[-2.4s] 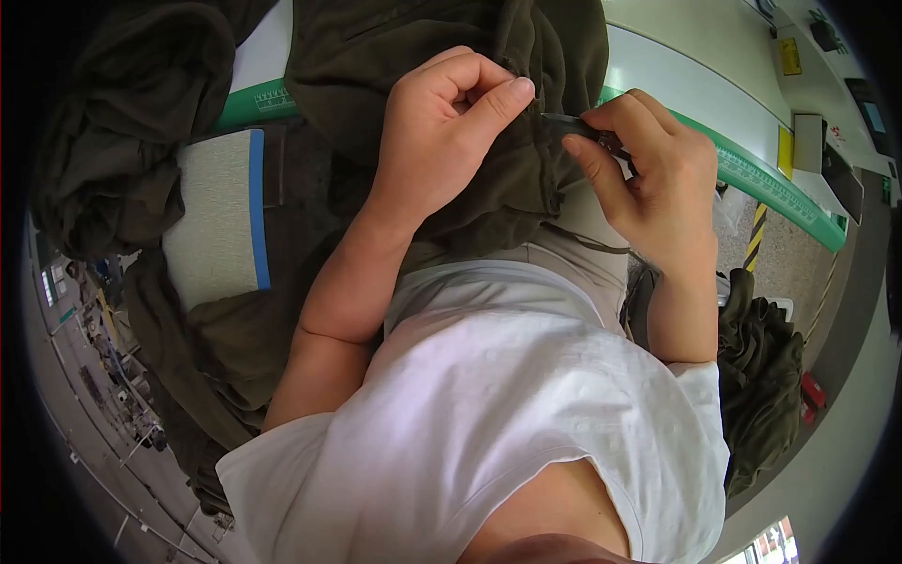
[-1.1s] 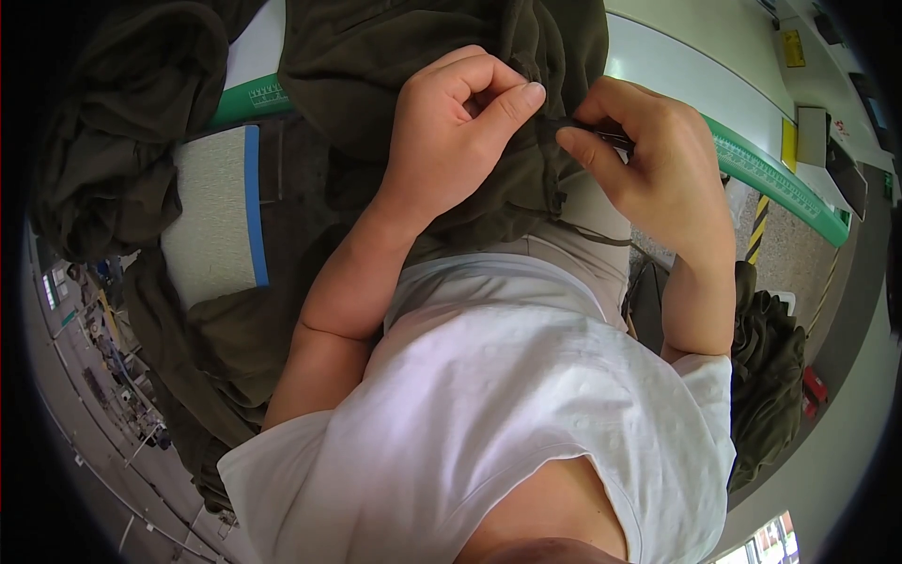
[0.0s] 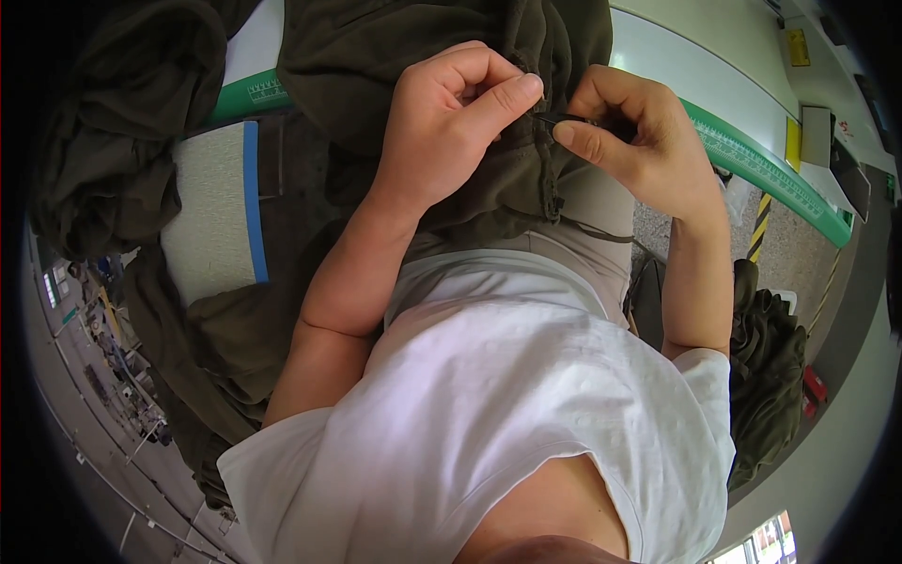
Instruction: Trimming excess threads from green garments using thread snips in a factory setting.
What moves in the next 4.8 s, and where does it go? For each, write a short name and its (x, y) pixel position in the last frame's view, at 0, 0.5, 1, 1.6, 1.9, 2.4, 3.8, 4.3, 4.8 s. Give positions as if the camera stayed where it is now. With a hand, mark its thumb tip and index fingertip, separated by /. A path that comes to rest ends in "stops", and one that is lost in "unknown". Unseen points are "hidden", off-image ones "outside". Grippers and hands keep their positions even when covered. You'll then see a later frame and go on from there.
olive green garment: (444, 92) (445, 94) (442, 90) (430, 81) (424, 92) (396, 103) (411, 112) (409, 106) (416, 105)
black thread snips: (585, 123) (630, 104) (578, 63) (548, 39) (486, 60) (517, 111) (499, 114) (492, 191) (514, 157)
left hand: (535, 83)/(523, 103) (539, 90)/(530, 100) (554, 131)/(547, 115) (495, 130)/(500, 111) (441, 193)/(446, 162) (411, 150)/(424, 123) (441, 167)/(451, 141) (443, 169)/(444, 148) (440, 194)/(450, 174)
right hand: (560, 135)/(593, 131) (562, 120)/(592, 98) (533, 73)/(554, 64) (495, 59)/(510, 60) (441, 72)/(453, 66) (458, 119)/(439, 89) (490, 117)/(482, 100) (449, 217)/(461, 197) (517, 120)/(522, 129)

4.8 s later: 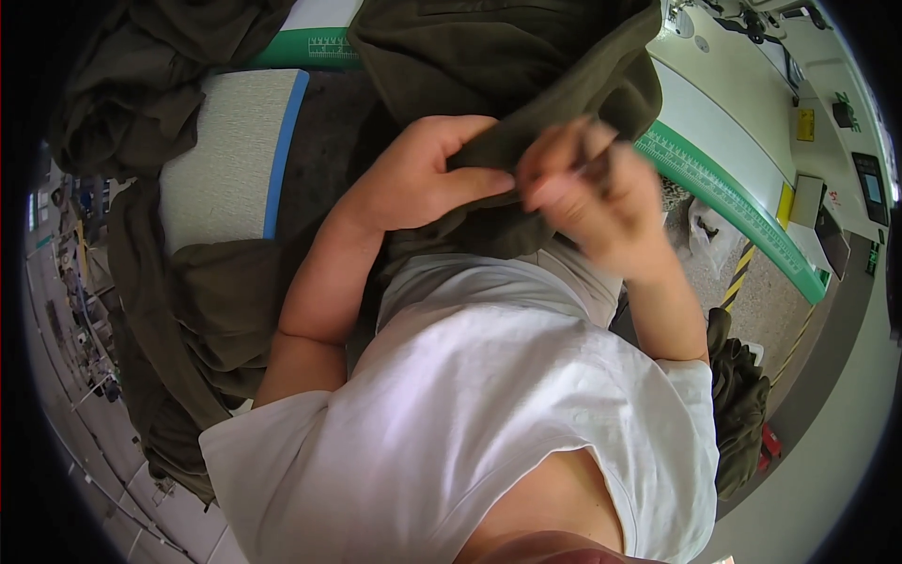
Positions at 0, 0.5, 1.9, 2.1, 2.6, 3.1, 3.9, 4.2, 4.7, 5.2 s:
olive green garment: (500, 99) (506, 110) (493, 92) (469, 84) (497, 80) (500, 80) (516, 81) (509, 88) (506, 83) (501, 92)
black thread snips: (595, 162) (774, 153) (768, 165) (827, 213) (755, 148) (649, 107) (662, 141) (672, 157) (613, 159) (611, 161)
narrow olive fabric strip: hidden (700, 123) (712, 162) (709, 147) (684, 126) (711, 127) (676, 108) stops
left hand: (503, 183)/(512, 169) (450, 162)/(462, 146) (394, 66)/(397, 65) (355, 60)/(344, 58) (480, 17)/(468, 0) (545, 48)/(523, 48) (598, 82)/(594, 100) (596, 91)/(580, 110) (608, 100)/(597, 118) (608, 106)/(595, 124)
right hand: (609, 133)/(603, 142) (768, 131)/(752, 132) (761, 141)/(750, 167) (824, 200)/(815, 207) (731, 130)/(734, 117) (615, 108)/(616, 99) (633, 131)/(638, 121) (668, 153)/(649, 131) (600, 167)/(575, 156) (601, 168)/(574, 158)

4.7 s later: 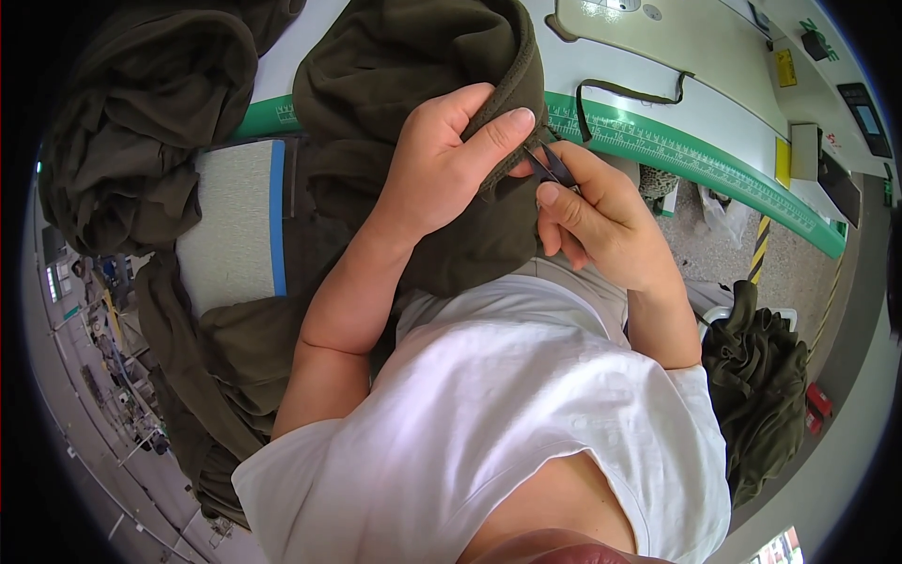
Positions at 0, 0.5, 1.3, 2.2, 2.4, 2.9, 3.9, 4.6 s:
black thread snips: (555, 171) (554, 172) (550, 172) (550, 163) (551, 163) (551, 157) (636, 120) (576, 163)
left hand: (529, 112)/(528, 131) (531, 117)/(529, 138) (522, 114)/(530, 142) (524, 113)/(510, 152) (529, 110)/(505, 152) (526, 106)/(515, 147) (524, 121)/(505, 162) (532, 124)/(504, 158)
right hand: (540, 184)/(517, 177) (542, 184)/(517, 179) (537, 182)/(515, 179) (543, 177)/(558, 164) (540, 173)/(558, 162) (541, 167)/(558, 165) (590, 112)/(588, 109) (563, 175)/(586, 159)

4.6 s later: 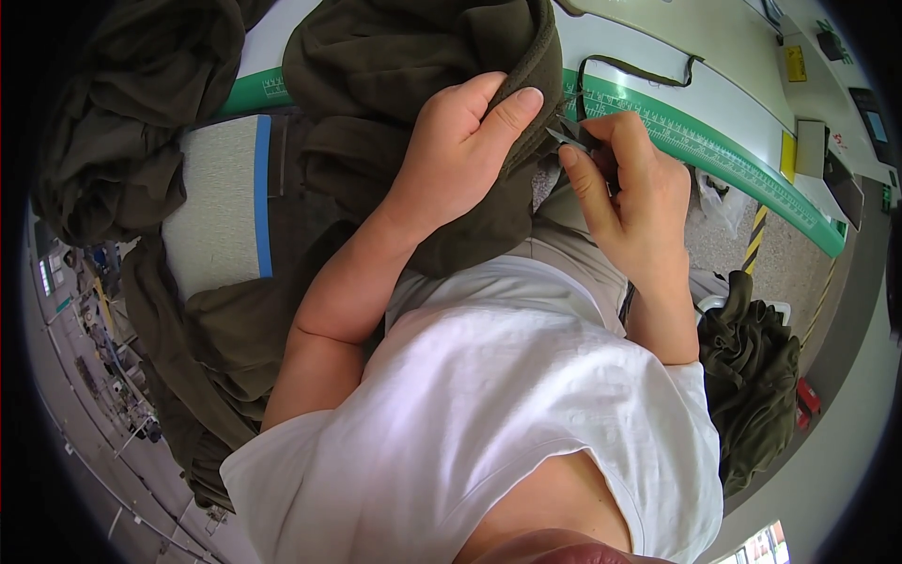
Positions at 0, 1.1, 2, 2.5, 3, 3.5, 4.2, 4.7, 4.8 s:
olive green garment: (416, 106) (415, 105) (413, 108) (411, 99) (416, 99) (433, 127) (425, 124) (435, 127) (450, 117)
black thread snips: (582, 140) (577, 133) (595, 141) (570, 138) (539, 161) (555, 143) (675, 86) (788, 114) (706, 112)
narrow olive fabric strip: (633, 70) (633, 70) (633, 70) (633, 70) (652, 92) (654, 98) (609, 86) (647, 111) (605, 104)
left hand: (535, 96)/(503, 132) (532, 81)/(544, 117) (532, 108)/(491, 136) (510, 115)/(456, 136) (491, 117)/(438, 132) (442, 112)/(410, 132) (358, 115)/(350, 133) (302, 136)/(301, 148) (354, 134)/(334, 152)
right hand: (567, 152)/(593, 136) (558, 135)/(581, 125) (541, 140)/(565, 112) (569, 131)/(566, 119) (568, 142)/(533, 118) (548, 138)/(535, 129) (635, 64)/(627, 78) (767, 80)/(746, 82) (738, 79)/(718, 86)

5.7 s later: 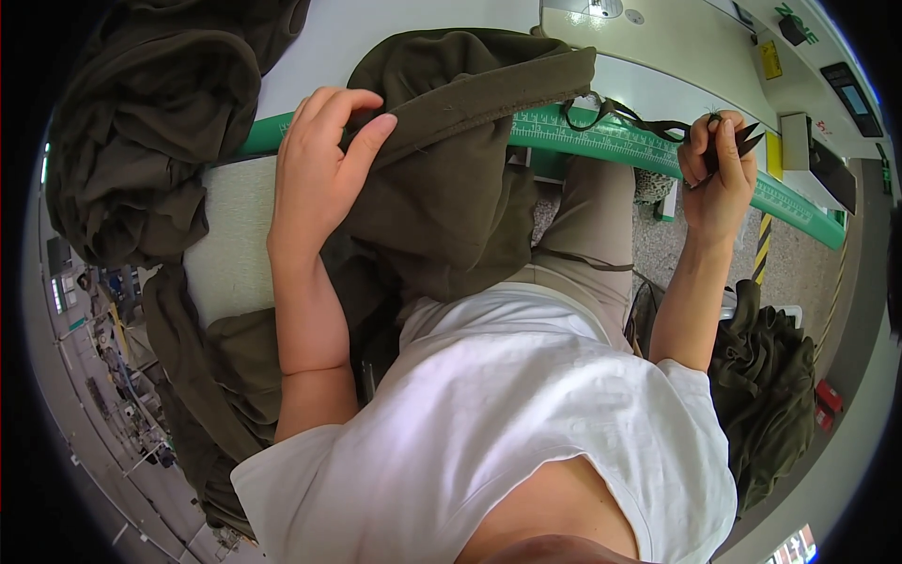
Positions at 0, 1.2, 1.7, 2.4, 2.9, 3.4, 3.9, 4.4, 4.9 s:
olive green garment: (444, 162) (455, 171) (455, 172) (455, 176) (457, 180) stops
black thread snips: (737, 144) (572, 142) (579, 137) (555, 182) stops
left hand: (386, 118)/(370, 105) (523, 103)/(501, 110) (519, 111)/(510, 97) (538, 125)/(521, 98) (539, 126)/(520, 100) (535, 128)/(516, 100) (528, 127)/(518, 101) (528, 129)/(521, 108) (529, 131)/(519, 110)
right hand: (728, 124)/(715, 123) (515, 146)/(522, 161) (523, 142)/(533, 159) (542, 183)/(523, 188) (545, 182)/(523, 187) (551, 178)/(525, 184) (551, 174)/(525, 184) (545, 178)/(526, 180) (543, 179)/(532, 176)

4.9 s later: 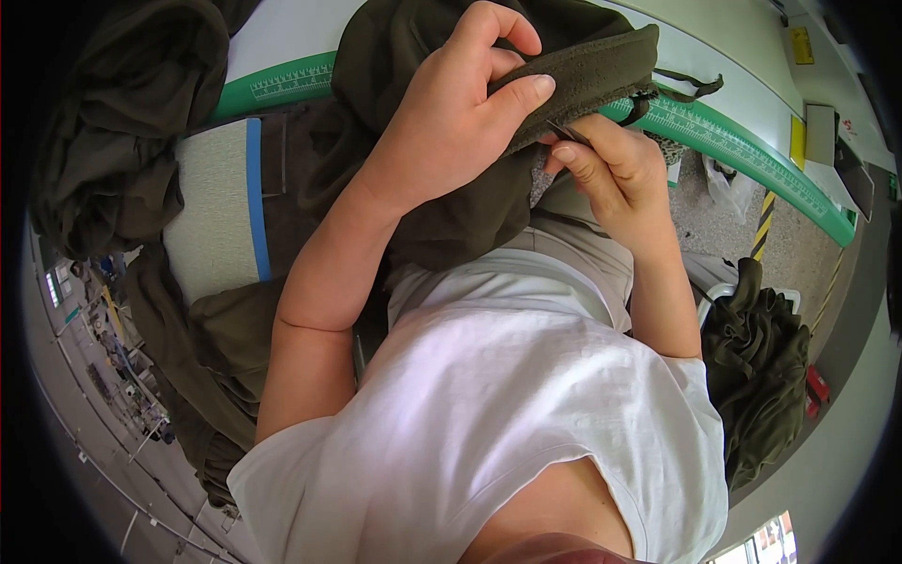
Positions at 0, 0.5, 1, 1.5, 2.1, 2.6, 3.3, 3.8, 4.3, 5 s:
olive green garment: (451, 141) (459, 143) (460, 145) (458, 145) (459, 114) (507, 103) (504, 133) (497, 131) (484, 134) (473, 119)
black thread snips: (571, 135) (583, 140) (582, 143) (578, 140) (707, 126) (671, 106) (671, 99) (685, 90) (683, 91) (605, 123)
narrow olive fabric strip: (674, 89) (671, 86) (671, 86) (672, 88) (648, 101) (661, 121) (616, 164) (617, 170) (603, 155) hidden
left hand: (541, 81)/(530, 55) (557, 85)/(539, 44) (558, 91)/(538, 60) (552, 87)/(531, 62) (544, 96)/(518, 57) (506, 124)/(488, 80) (612, 83)/(593, 34) (602, 80)/(592, 63) (569, 30)/(567, 28) (547, 115)/(502, 130)
right hand: (557, 139)/(542, 134) (573, 141)/(547, 140) (570, 147)/(545, 146) (567, 143)/(547, 144) (666, 99)/(680, 83) (659, 85)/(638, 71) (617, 100)/(631, 71) (631, 70)/(631, 63) (637, 71)/(630, 70) (562, 133)/(566, 140)

